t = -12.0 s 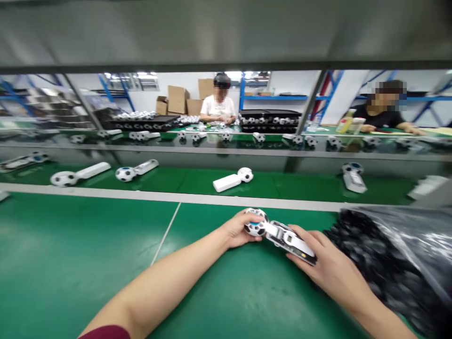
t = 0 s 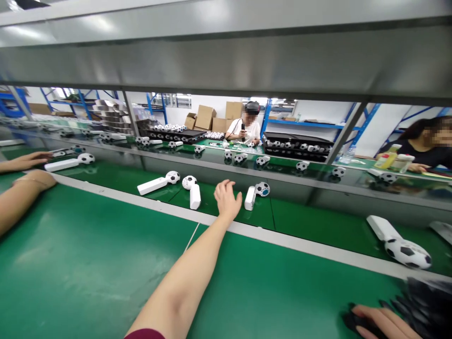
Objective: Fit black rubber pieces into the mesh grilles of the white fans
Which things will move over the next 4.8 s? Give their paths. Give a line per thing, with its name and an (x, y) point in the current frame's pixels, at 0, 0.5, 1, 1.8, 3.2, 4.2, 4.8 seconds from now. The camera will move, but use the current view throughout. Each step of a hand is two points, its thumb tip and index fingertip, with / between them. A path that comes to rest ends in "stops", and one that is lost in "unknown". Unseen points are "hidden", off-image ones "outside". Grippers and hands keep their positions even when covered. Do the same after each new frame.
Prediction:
white soccer-ball fan: (194, 192) (194, 192) (229, 192) outside outside (399, 320) (384, 313)
white soccer-ball fan: (159, 183) (159, 183) (159, 183) (159, 183) (159, 183) hidden (315, 268)
left hand: (239, 194)/(235, 184) (231, 198)/(227, 187) (232, 203)/(224, 189) outside outside/(350, 298) unknown

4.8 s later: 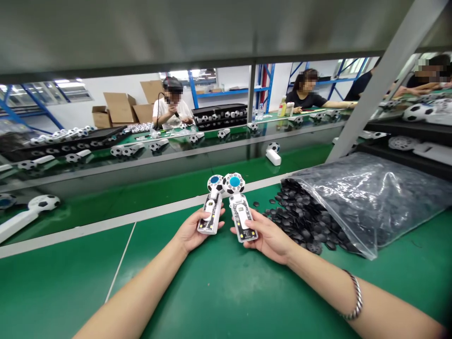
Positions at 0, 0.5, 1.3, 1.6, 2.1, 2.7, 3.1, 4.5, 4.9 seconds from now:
white soccer-ball fan: (239, 207) (243, 205) (243, 207) (244, 208) (243, 208) (243, 208) (241, 206) (241, 163) (241, 163)
white soccer-ball fan: (212, 204) (214, 203) (213, 203) (214, 204) (213, 204) (210, 203) (206, 202) (167, 178) (167, 178)
white soccer-ball fan: (25, 217) (25, 217) (25, 217) (25, 217) (25, 217) (25, 217) (25, 217) (167, 175) (194, 172)
left hand: (211, 215)/(216, 203) (214, 216)/(217, 200) (215, 216)/(218, 201) (215, 217)/(218, 201) (215, 217)/(218, 202) (214, 216)/(217, 201) (213, 209)/(216, 201) (173, 183)/(165, 179) (201, 171)/(205, 174)
right hand: (245, 220)/(240, 207) (248, 222)/(241, 209) (248, 221)/(241, 213) (248, 222)/(240, 214) (247, 222)/(240, 215) (247, 222)/(240, 214) (247, 219)/(241, 212) (245, 231)/(240, 224) (248, 229)/(242, 221)

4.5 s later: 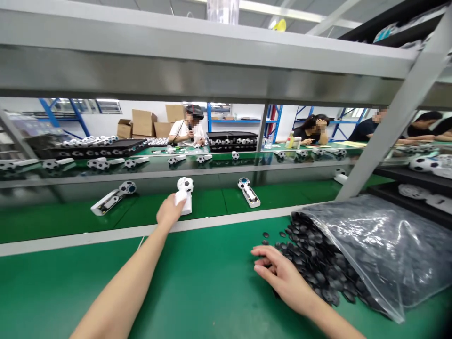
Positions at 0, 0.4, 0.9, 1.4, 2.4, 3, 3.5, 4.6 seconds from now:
white soccer-ball fan: (182, 193) (213, 194) (274, 233) (246, 232) (284, 242) (280, 245) (278, 247) (276, 246)
white soccer-ball fan: (113, 198) (113, 198) (113, 198) (149, 194) (236, 235) (240, 237) stops
left hand: (185, 201)/(177, 196) (216, 194)/(218, 197) (258, 240)/(265, 229) (162, 196)/(152, 187) (229, 248)/(230, 237) (231, 250)/(232, 236) stops
right hand: (257, 265)/(251, 256) (260, 263)/(254, 253) (269, 258)/(256, 254) (259, 265)/(250, 260) (268, 258)/(260, 244) (264, 260)/(259, 247) (264, 261)/(257, 247) (264, 263)/(255, 246)

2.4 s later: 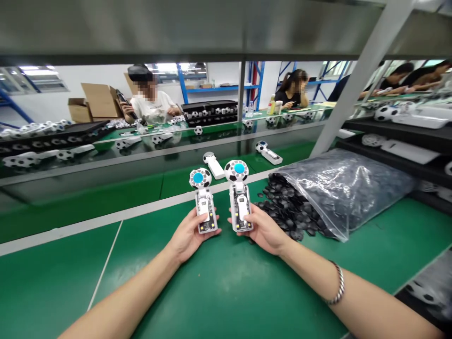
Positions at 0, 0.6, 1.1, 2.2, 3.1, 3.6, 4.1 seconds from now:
white soccer-ball fan: (239, 197) (238, 200) (237, 202) (236, 202) (234, 198) (211, 156) (204, 153)
white soccer-ball fan: (204, 201) (207, 201) (208, 202) (208, 202) (185, 186) (163, 185) (149, 184)
left hand: (209, 215)/(210, 205) (210, 216)/(211, 204) (210, 217)/(212, 205) (211, 217)/(212, 205) (185, 195)/(187, 189) unknown
right hand: (243, 216)/(237, 206) (241, 218)/(236, 209) (240, 219)/(235, 209) (240, 221)/(233, 209) (242, 215)/(235, 211) (218, 165)/(217, 170) (221, 175)/(221, 167)

